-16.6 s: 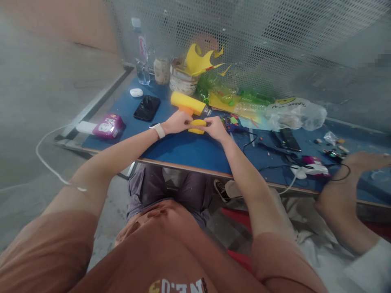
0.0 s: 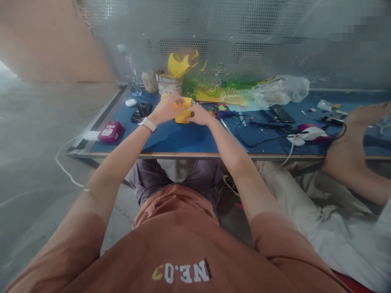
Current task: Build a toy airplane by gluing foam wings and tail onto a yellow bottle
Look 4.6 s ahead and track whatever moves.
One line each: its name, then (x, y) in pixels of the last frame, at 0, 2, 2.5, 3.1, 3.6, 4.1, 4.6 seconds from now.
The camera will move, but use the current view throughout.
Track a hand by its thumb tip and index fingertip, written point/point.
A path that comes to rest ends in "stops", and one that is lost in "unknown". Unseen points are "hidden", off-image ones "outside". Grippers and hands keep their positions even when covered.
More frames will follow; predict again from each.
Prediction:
yellow bottle airplane with orange wings: (183, 103) (174, 102) stops
left hand: (182, 109)/(183, 107) (181, 125)/(173, 122) (178, 124)/(173, 121) (177, 123)/(173, 121) (176, 123)/(171, 121) (175, 121)/(171, 121) (173, 116)/(169, 115)

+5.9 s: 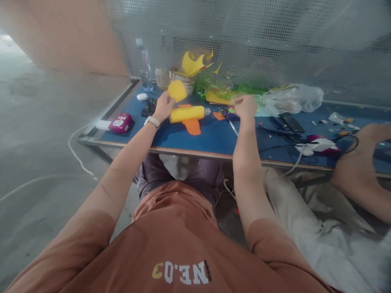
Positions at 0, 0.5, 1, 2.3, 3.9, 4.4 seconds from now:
blue hot glue gun: (232, 116) (229, 115) hidden (193, 108) stops
right hand: (234, 108)/(231, 104) (231, 123)/(229, 116) unknown

